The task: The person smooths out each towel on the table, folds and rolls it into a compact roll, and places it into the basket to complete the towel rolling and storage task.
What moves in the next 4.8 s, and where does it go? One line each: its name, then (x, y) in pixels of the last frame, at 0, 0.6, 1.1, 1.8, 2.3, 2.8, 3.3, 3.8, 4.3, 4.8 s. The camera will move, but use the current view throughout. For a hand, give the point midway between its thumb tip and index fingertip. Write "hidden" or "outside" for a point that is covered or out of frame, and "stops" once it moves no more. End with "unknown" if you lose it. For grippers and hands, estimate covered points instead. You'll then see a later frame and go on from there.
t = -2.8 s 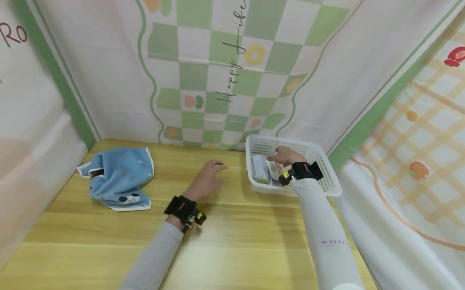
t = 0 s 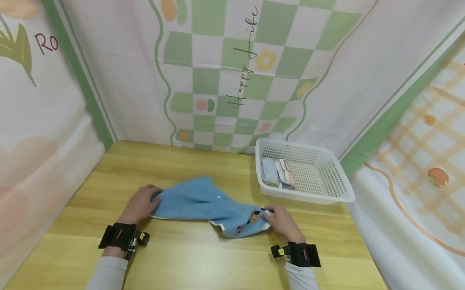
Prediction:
blue towel with white trim: (207, 206) (209, 208) (208, 204) (211, 206) (204, 225) (206, 230) (203, 230) (205, 229) (209, 228) (208, 224)
left hand: (169, 197) (190, 192) (207, 194) (194, 191) (177, 194) (177, 197) (187, 192) (189, 190) (172, 192) (169, 181)
right hand: (268, 217) (235, 234) (233, 230) (271, 227) (276, 239) (292, 240) (270, 236) (262, 208) (276, 205) (275, 204)

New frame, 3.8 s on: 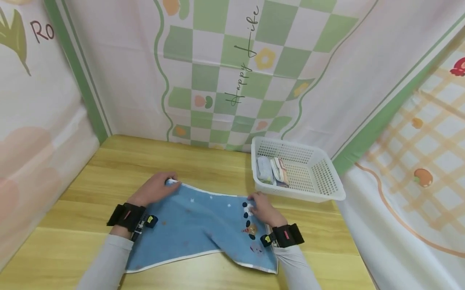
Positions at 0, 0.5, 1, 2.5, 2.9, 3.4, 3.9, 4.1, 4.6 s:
blue towel with white trim: (201, 226) (205, 225) (204, 220) (212, 208) (214, 205) (214, 209) stops
left hand: (186, 187) (168, 188) (165, 177) (161, 166) (162, 183) (155, 204) (157, 218) (160, 218) (174, 203)
right hand: (257, 205) (270, 202) (269, 201) (290, 187) (286, 202) (291, 223) (285, 237) (283, 245) (281, 241)

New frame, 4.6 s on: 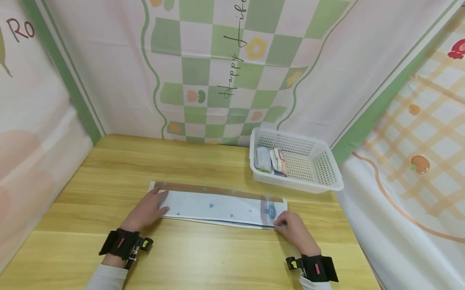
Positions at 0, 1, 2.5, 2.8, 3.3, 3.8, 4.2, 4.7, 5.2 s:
blue towel with white trim: (217, 206) (216, 207) (234, 206) (236, 205) (245, 208) (246, 204) (239, 205) (226, 202) (222, 202)
left hand: (174, 201) (176, 203) (189, 204) (190, 204) (199, 205) (208, 202) (224, 190) (229, 193) (215, 189)
right hand: (283, 229) (254, 225) (306, 211) (306, 211) (322, 196) (296, 175) (265, 169) (223, 195) (226, 197)

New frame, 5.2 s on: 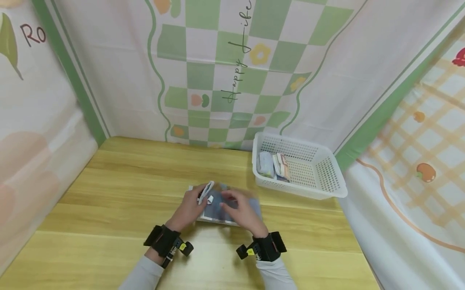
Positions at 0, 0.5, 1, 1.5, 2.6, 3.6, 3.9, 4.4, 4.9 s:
blue towel with white trim: (224, 205) (215, 203) (211, 204) (211, 204) (216, 197) (217, 195) (219, 196) (218, 194) (218, 201)
left hand: (217, 192) (192, 193) (185, 196) (194, 202) (217, 197) (215, 210) (219, 216) (218, 208) (220, 210)
right hand: (228, 201) (241, 207) (247, 199) (240, 207) (236, 221) (227, 220) (228, 216) stops

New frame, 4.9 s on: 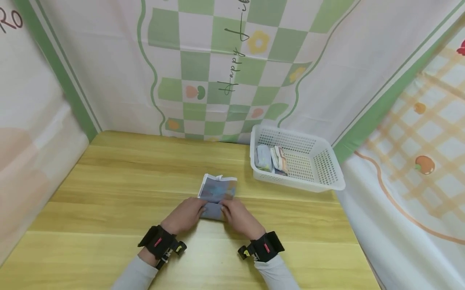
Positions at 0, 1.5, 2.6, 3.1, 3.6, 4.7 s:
blue towel with white trim: (216, 197) (212, 191) (211, 196) (209, 199) (209, 198) (305, 157)
left hand: (218, 206) (219, 198) (217, 197) (217, 205) (217, 205) (269, 173)
right hand: (226, 209) (224, 194) (218, 197) (217, 202) (222, 205) (315, 164)

